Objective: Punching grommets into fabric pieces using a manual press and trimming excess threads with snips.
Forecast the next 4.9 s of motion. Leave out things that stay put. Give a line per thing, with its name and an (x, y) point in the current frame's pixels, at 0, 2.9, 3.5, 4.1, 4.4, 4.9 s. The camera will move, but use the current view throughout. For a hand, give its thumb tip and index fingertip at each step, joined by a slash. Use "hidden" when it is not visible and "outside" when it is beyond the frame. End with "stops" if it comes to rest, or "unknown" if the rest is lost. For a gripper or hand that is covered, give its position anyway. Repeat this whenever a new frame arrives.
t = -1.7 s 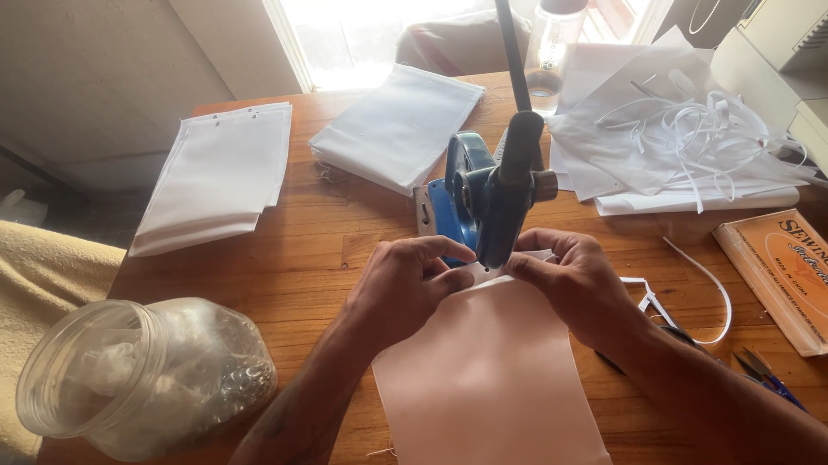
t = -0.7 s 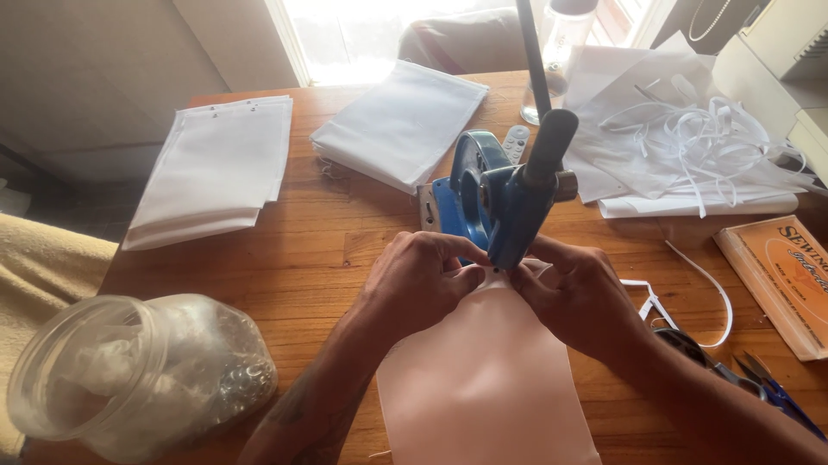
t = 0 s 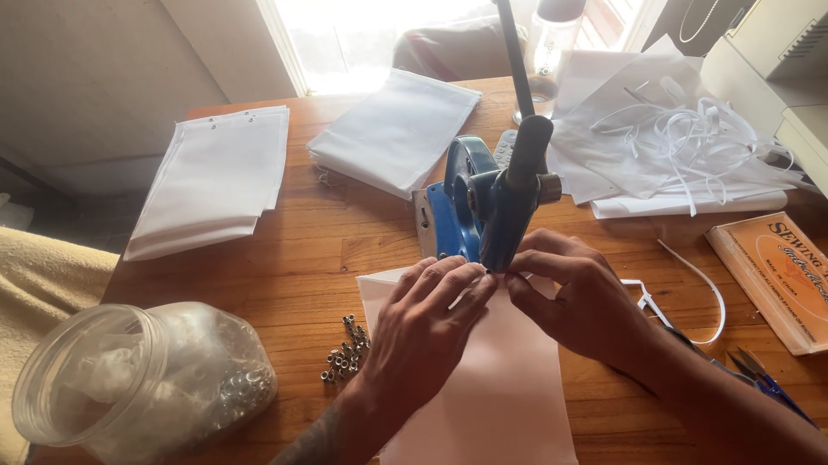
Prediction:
white fabric bag: (485, 381) (454, 412) outside outside outside outside
small metal grommet: hidden hidden (379, 331) (379, 331) (412, 315) (452, 296)
left hand: (482, 307)/(492, 280) (461, 317)/(473, 323) outside outside (384, 308)/(385, 294) (388, 283)/(388, 274)

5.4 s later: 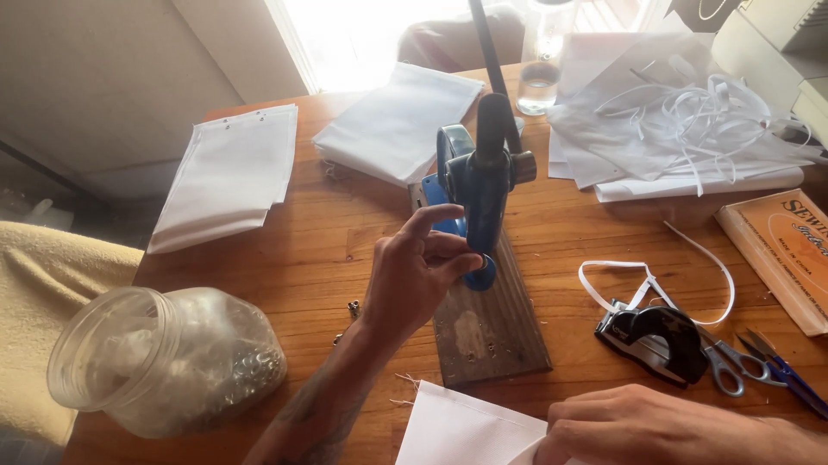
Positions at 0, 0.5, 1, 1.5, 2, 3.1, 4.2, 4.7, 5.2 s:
white fabric bag: (468, 434) (476, 428) outside (501, 397) (492, 377) (489, 360) (489, 342) (489, 335) (497, 343)
black lever of the blue grommet press: (489, 54) (489, 54) (489, 54) (489, 54) (489, 54) (489, 54) hidden hidden (618, 77)
left hand: (482, 264)/(463, 215) (467, 261)/(441, 236) outside (495, 339)/(452, 372) (474, 313)/(462, 291) (466, 258)/(479, 240) (472, 260)/(482, 252) (480, 267)/(491, 251) (474, 262)/(473, 259)
right hand: outside (560, 464)/(551, 449) (617, 456)/(629, 462) (521, 316)/(529, 310) (516, 285)/(516, 263) (481, 246)/(479, 219) unknown

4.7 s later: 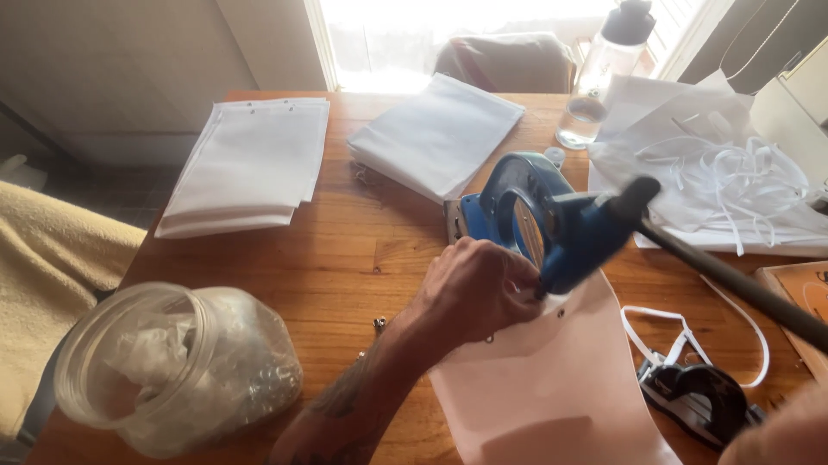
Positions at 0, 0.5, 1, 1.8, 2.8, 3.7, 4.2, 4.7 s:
white fabric bag: (543, 381) (553, 391) (552, 399) outside outside outside outside outside
black lever of the blue grommet press: hidden (726, 139) (597, 93) stops
small metal grommet: hidden hidden hidden hidden (530, 295) (629, 356) hidden hidden
looped white ribbon strip: (686, 323) (686, 323) (686, 323) (686, 323) (686, 323) (686, 323) (686, 323) (724, 326)
left hand: (541, 307)/(550, 291) (533, 301)/(533, 298) (538, 318)/(532, 278) (389, 324)/(387, 315) (535, 299)/(519, 255) (538, 303)/(525, 256) (595, 380)/(593, 393) (639, 343)/(633, 350)

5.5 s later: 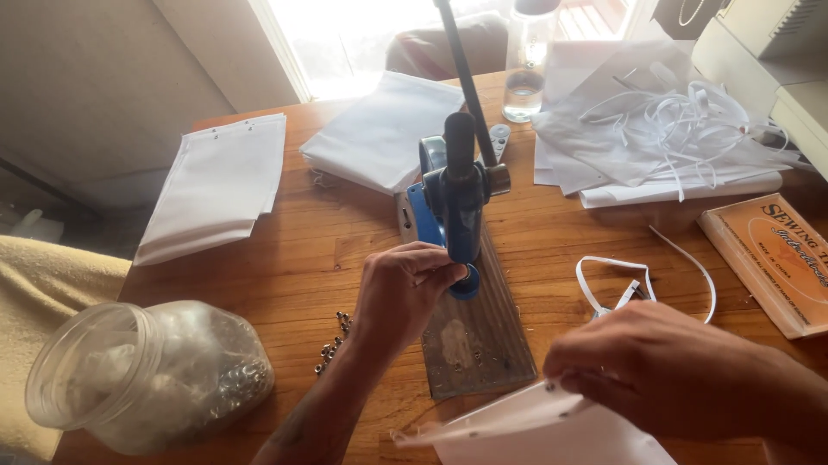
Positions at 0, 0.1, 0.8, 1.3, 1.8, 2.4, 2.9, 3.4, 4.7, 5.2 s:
white fabric bag: (543, 433) (541, 428) (534, 395) (546, 382) (498, 362) (492, 353) (500, 354) stops
left hand: (466, 273)/(462, 262) (467, 274)/(465, 260) (464, 340)/(448, 331) (476, 337)/(470, 339) (437, 278)/(456, 272) (432, 264)/(455, 258) (459, 262)/(458, 250) (463, 267)/(465, 261) (452, 266)/(464, 249) (450, 304)/(437, 271)
right hand: (563, 381)/(565, 389) (560, 372)/(564, 381) (557, 292)/(531, 313) (536, 305)/(541, 306) (518, 266)/(489, 272) (510, 259)/(478, 268) (511, 261)/(480, 268) (504, 271)/(480, 271) unknown

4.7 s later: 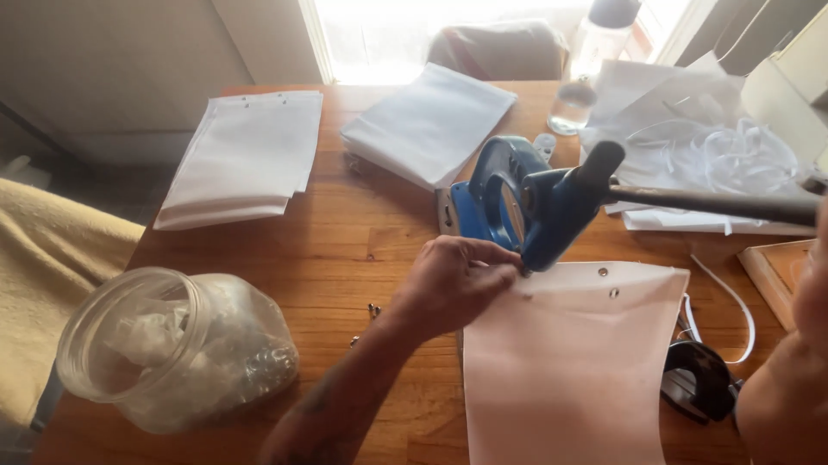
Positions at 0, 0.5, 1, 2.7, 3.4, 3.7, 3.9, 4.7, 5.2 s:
white fabric bag: (567, 368) (564, 370) (565, 403) (587, 459) (586, 447) (587, 441) (584, 441) (566, 438) (570, 434)
black lever of the blue grommet press: hidden hidden (571, 79) (593, 116) stops
blue-handled thread snips: hidden hidden hidden (821, 422) outside (800, 411) (701, 425) (542, 390) (550, 373)
left hand: (515, 275)/(525, 259) (512, 315)/(496, 279) (504, 364)/(490, 338) (497, 359)/(500, 365) (495, 338)/(499, 339) (499, 335)/(502, 330) (498, 337)/(500, 332) (503, 337)/(505, 338) (451, 322)/(454, 302)

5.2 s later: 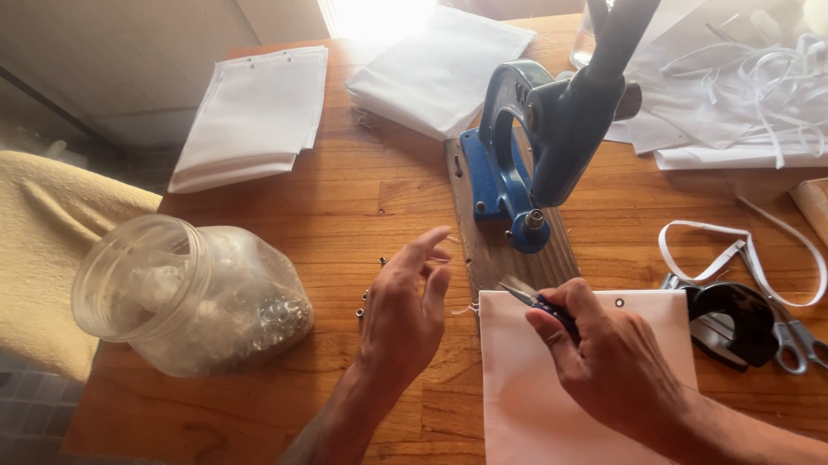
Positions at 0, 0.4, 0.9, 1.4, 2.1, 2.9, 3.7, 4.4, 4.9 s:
white fabric bag: (582, 385) (582, 385) (582, 385) (582, 385) (582, 385) (581, 386) (473, 422) (502, 404) (503, 405)
blue-handled thread snips: (541, 304) (526, 307) (502, 307) (493, 304) (492, 304) (810, 278) (592, 435) (644, 366) (633, 359)
left hand: (453, 271)/(457, 250) (477, 308)/(477, 299) (473, 308)/(468, 308) (469, 305)/(464, 307) (463, 310)/(460, 309) (475, 318)/(462, 260) (546, 339)/(529, 344) (547, 307)/(546, 307) (548, 305)/(550, 306)
right hand: (533, 320)/(546, 301) (514, 319)/(512, 295) (499, 320)/(500, 305) (496, 318)/(489, 303) (494, 323)/(488, 301) (702, 287)/(711, 247) (558, 422)/(551, 389) (598, 353)/(598, 317) (594, 346)/(594, 320)

